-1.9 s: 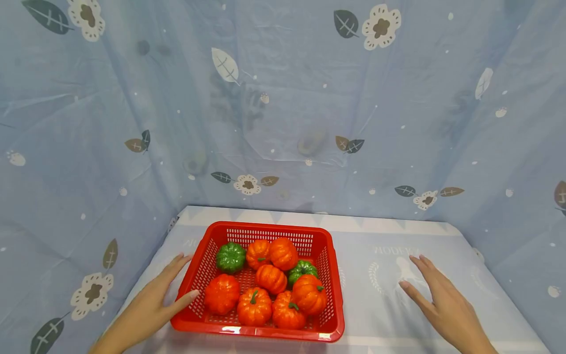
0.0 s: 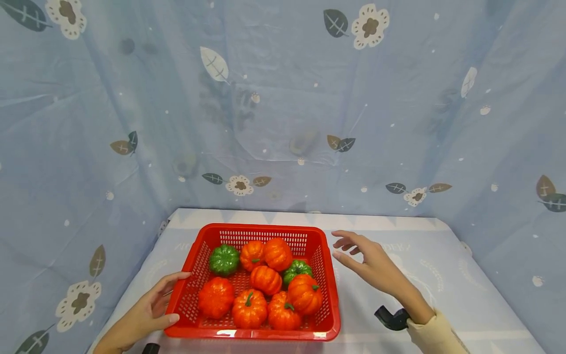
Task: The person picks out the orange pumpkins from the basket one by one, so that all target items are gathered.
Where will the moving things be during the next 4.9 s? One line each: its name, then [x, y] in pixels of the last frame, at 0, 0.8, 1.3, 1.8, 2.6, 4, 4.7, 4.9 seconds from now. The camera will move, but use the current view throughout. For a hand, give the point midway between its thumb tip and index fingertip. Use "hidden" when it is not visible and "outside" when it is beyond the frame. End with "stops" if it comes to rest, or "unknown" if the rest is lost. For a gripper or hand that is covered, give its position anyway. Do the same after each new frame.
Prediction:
small orange pumpkin: [278, 254] [278, 254] [276, 254] [283, 254] [291, 250] [339, 236] [357, 244] [357, 246]
right hand: [330, 246] [275, 248] [262, 253] [270, 259] [282, 252] [334, 235] [353, 241] [353, 243]

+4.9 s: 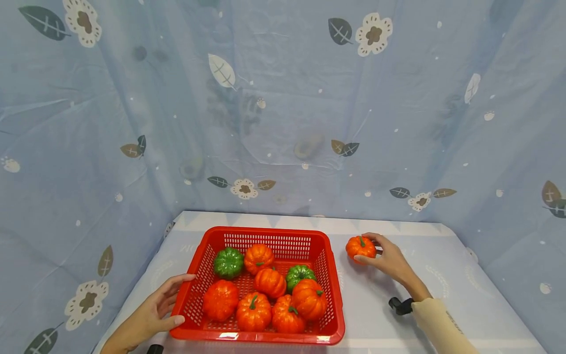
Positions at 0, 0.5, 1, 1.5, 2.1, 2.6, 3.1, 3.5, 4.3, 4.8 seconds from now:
small orange pumpkin: [310, 300] [310, 300] [310, 300] [310, 300] [310, 300] [310, 300] [310, 300] [310, 300] [307, 292] [315, 276]
right hand: [357, 247] [358, 245] [356, 242] [357, 242] [352, 227] [313, 237] [300, 277] [302, 297] [301, 292] [307, 275]

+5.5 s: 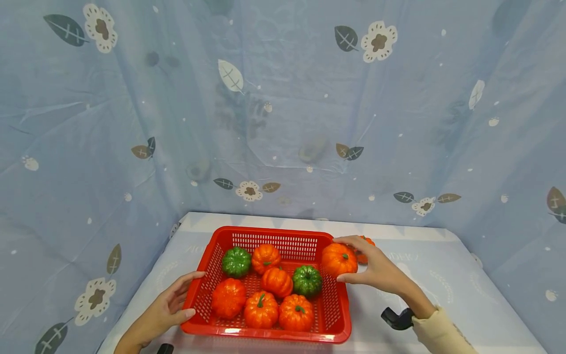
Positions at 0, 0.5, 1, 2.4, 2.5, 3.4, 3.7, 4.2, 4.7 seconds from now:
small orange pumpkin: [339, 262] [365, 253] [387, 253] [392, 250] stops
right hand: [334, 260] [361, 252] [383, 250] [388, 245] [388, 244] [349, 225] [323, 230] [284, 247] [266, 271]

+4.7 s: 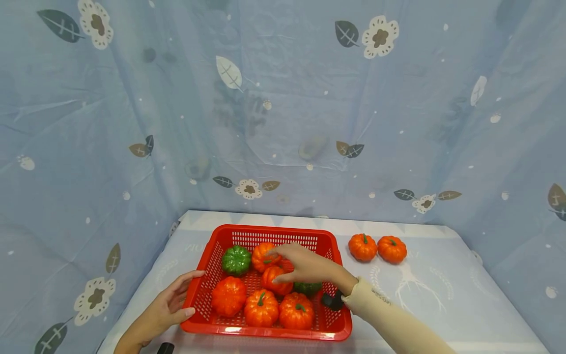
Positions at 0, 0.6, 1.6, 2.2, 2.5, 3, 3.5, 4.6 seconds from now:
small orange pumpkin: [277, 280] [275, 281] [269, 274] [278, 260] [292, 253] [320, 243] [346, 238] [409, 241]
right hand: [267, 270] [270, 277] [262, 272] [273, 258] [287, 251] [316, 242] [344, 237] [409, 237]

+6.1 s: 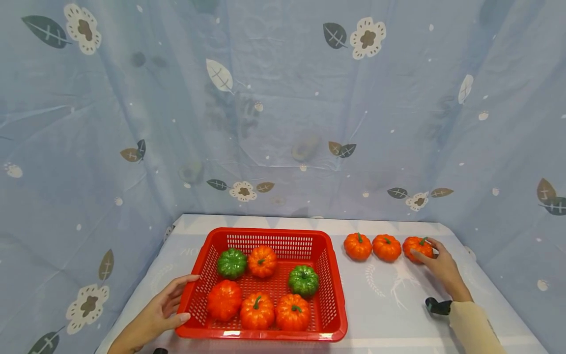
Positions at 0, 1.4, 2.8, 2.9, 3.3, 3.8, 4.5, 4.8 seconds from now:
small orange pumpkin: [262, 262] [262, 262] [262, 262] [262, 262] [260, 266] [259, 275] [258, 268] [258, 256]
right hand: [421, 244] [337, 224] [259, 256] [258, 257] [255, 268] [252, 277] [251, 268] [251, 255]

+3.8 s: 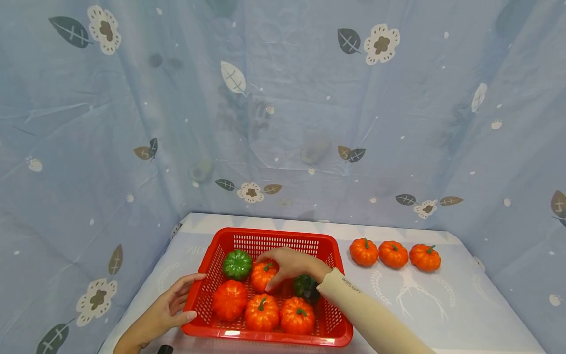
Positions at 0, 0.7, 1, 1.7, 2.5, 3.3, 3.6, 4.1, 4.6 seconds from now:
small orange pumpkin: [265, 276] [265, 269] [265, 257] [282, 246] [320, 242] [357, 254] [365, 262] [374, 272] [374, 277]
right hand: [257, 278] [257, 269] [258, 256] [275, 244] [314, 240] [354, 252] [363, 259] [372, 269] [371, 274]

